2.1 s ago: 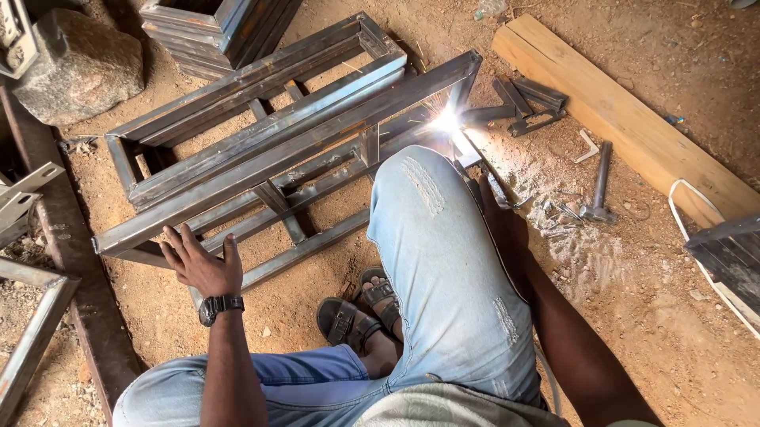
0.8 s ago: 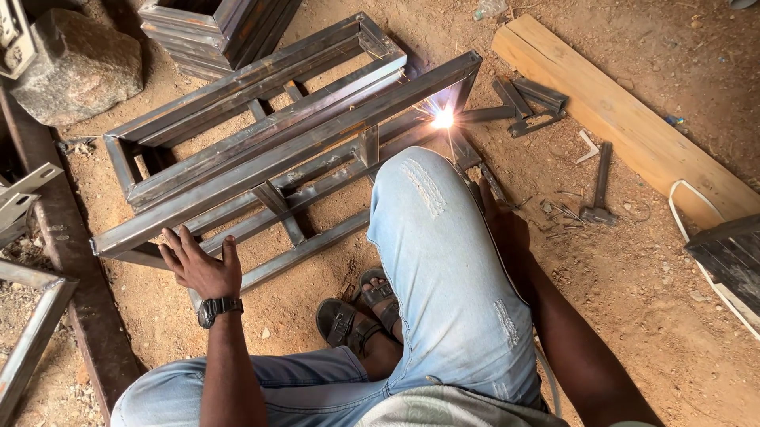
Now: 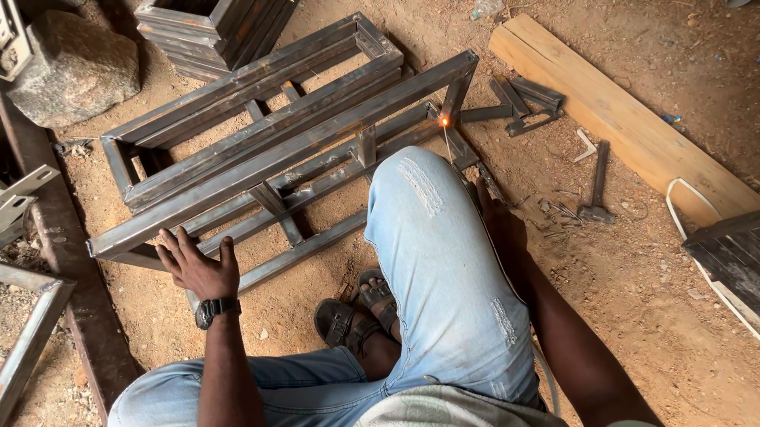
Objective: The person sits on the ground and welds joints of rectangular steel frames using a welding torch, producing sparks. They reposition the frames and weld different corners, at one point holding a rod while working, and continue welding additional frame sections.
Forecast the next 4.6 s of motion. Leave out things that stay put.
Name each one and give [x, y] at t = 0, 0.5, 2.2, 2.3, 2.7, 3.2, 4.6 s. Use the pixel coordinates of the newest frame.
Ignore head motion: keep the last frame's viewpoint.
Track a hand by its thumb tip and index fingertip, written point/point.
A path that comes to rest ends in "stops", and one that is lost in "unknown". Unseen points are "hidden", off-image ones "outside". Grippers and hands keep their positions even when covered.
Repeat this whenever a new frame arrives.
rectangular steel frame with two crossbars: [299, 167] [299, 167] [239, 142] stops
welding electrode holder with rod: [487, 185] [487, 186] hidden hidden [260, 213] [260, 219] [284, 207]
left hand: [230, 239]/[177, 228] [228, 243]/[178, 228] outside outside outside [6, 303]/[27, 294] [19, 299]/[35, 291]

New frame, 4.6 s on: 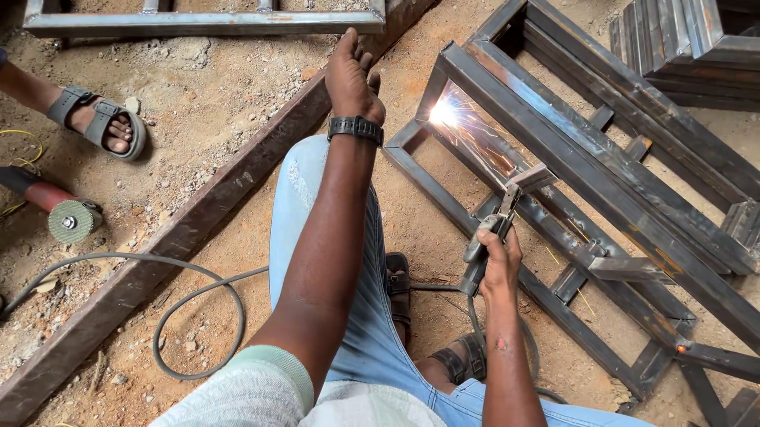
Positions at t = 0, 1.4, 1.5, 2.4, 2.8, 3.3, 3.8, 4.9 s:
right hand: [482, 233]/[488, 223] [474, 229]/[485, 216] [473, 228]/[486, 215] [471, 231]/[480, 220] [475, 227]/[484, 216] [472, 229]/[478, 219] [496, 226]/[479, 228] [484, 222]/[475, 222]

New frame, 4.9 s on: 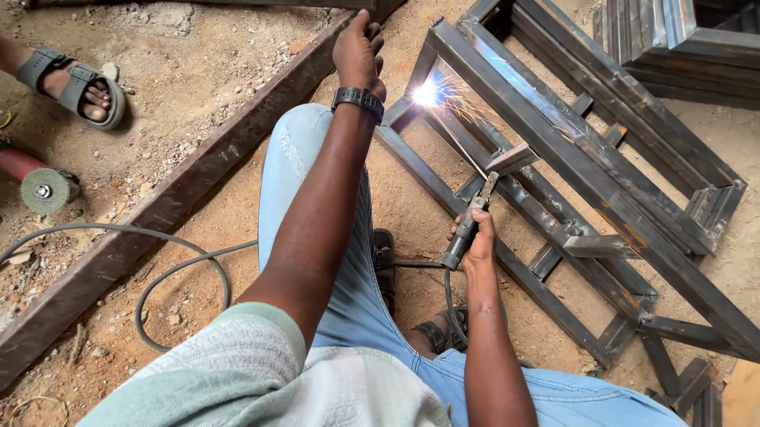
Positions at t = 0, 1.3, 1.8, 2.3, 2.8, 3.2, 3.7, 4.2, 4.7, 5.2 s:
rectangular steel frame with two crossbars: [564, 195] [564, 195] [564, 195] [564, 195] [564, 195] [564, 195] [564, 195] [564, 195] [564, 195] [550, 206]
welding electrode holder with rod: [473, 217] [475, 213] [467, 213] [476, 209] [471, 209] [472, 210] [473, 210] [477, 216] outside outside
left hand: [362, 11]/[369, 22] [360, 13]/[367, 20] [361, 15]/[369, 22] [361, 16]/[368, 21] [364, 13]/[373, 21] [365, 14]/[373, 21] [364, 18]/[371, 25] [365, 21]/[371, 33] [487, 176]/[496, 173] [528, 240]/[546, 220]
right hand: [475, 211]/[465, 211] [467, 213]/[471, 202] [457, 214]/[466, 203] [464, 209]/[471, 199] [458, 210]/[468, 199] [460, 211]/[467, 203] [461, 212]/[470, 202] [461, 221]/[476, 202] outside/[735, 422] outside

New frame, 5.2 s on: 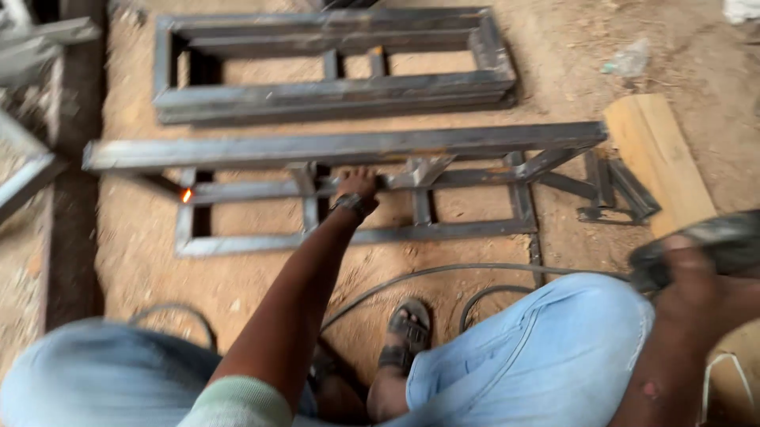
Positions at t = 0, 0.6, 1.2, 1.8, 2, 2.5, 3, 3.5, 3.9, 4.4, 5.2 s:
rectangular steel frame with two crossbars: [356, 164] [348, 163] [352, 173] [354, 193] [354, 191] [354, 190] [340, 190] [313, 211] stops
welding electrode holder with rod: [701, 247] [712, 230] [715, 236] [721, 234] [721, 226] [514, 214] [352, 204] [222, 196] [196, 196] [200, 192] [197, 190]
left hand: [374, 201]/[369, 171] [374, 207]/[363, 200] [370, 228]/[361, 223] [366, 247]/[361, 232] [367, 256]/[376, 219] [372, 235]/[373, 221] [379, 250]/[364, 200] [239, 229]/[231, 215] [223, 217]/[199, 214] [223, 216]/[204, 214] [227, 212]/[200, 213]
right hand: [695, 238]/[720, 233] [651, 236]/[747, 204] [659, 239]/[744, 212] [664, 240]/[746, 210] [667, 235]/[749, 203] unknown

